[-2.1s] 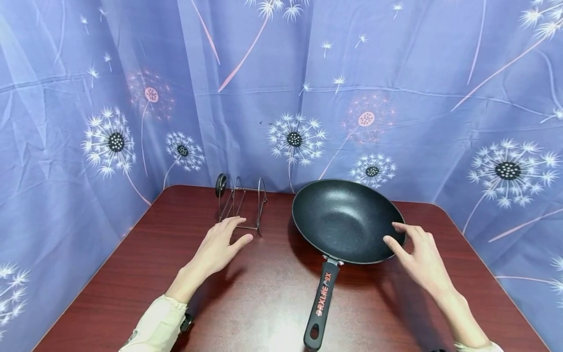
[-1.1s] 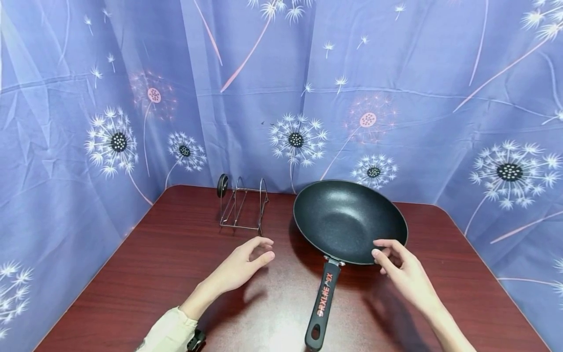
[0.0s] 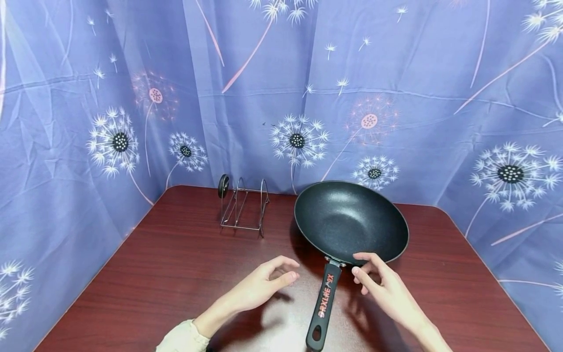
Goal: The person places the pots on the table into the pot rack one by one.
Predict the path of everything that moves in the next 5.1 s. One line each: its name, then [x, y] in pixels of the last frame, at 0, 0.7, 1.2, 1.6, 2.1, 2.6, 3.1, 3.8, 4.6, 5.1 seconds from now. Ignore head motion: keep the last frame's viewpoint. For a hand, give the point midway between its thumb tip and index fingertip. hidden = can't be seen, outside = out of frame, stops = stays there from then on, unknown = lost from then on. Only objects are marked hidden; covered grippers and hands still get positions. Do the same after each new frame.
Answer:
black wok with long handle: [350, 225] [350, 225] [351, 226] [350, 225] [351, 225] [351, 226] [351, 226] [351, 225] [353, 205] [343, 191]
left hand: [301, 273] [319, 300] [324, 302] [329, 300] [332, 296] [331, 292] [332, 292] [333, 294] [329, 278] [322, 272]
right hand: [355, 264] [341, 267] [332, 269] [329, 269] [326, 269] [324, 268] [323, 267] [321, 267] [325, 255] [318, 248]

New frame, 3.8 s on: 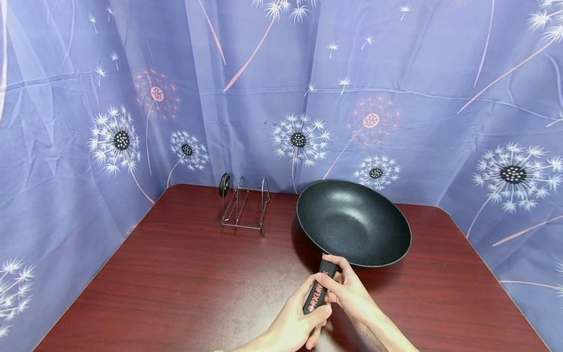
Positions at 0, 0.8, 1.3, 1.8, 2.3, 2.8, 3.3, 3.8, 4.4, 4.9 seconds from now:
black wok with long handle: [353, 225] [355, 205] [345, 190] [332, 188] [320, 186] [310, 184] [301, 181] [282, 172] [262, 165] [250, 158]
left hand: [334, 294] [330, 278] [323, 272] [312, 272] [300, 272] [288, 270] [279, 273] [266, 272] [249, 265] [242, 262]
right hand: [322, 266] [326, 255] [319, 248] [309, 247] [297, 246] [286, 246] [277, 245] [262, 244] [247, 240] [239, 236]

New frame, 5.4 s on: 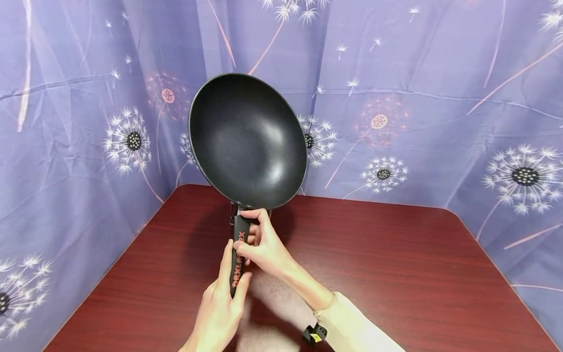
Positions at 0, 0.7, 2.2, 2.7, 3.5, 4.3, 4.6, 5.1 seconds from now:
black wok with long handle: [247, 147] [237, 142] [228, 138] [233, 145] [235, 147] [244, 151] [245, 152] [255, 156]
left hand: [242, 258] [235, 258] [229, 252] [231, 251] [236, 253] [243, 253] [244, 253] [252, 255]
right hand: [240, 230] [235, 229] [228, 223] [231, 225] [237, 224] [245, 226] [246, 227] [255, 233]

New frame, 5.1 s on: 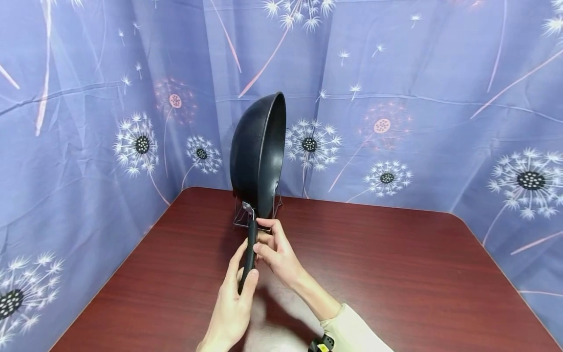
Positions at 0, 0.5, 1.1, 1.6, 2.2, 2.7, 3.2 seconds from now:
black wok with long handle: [259, 159] [265, 167] [270, 178] [278, 183] stops
left hand: [255, 256] [258, 259] [265, 266] [275, 275] [280, 277] stops
right hand: [258, 234] [262, 240] [267, 246] [275, 253] stops

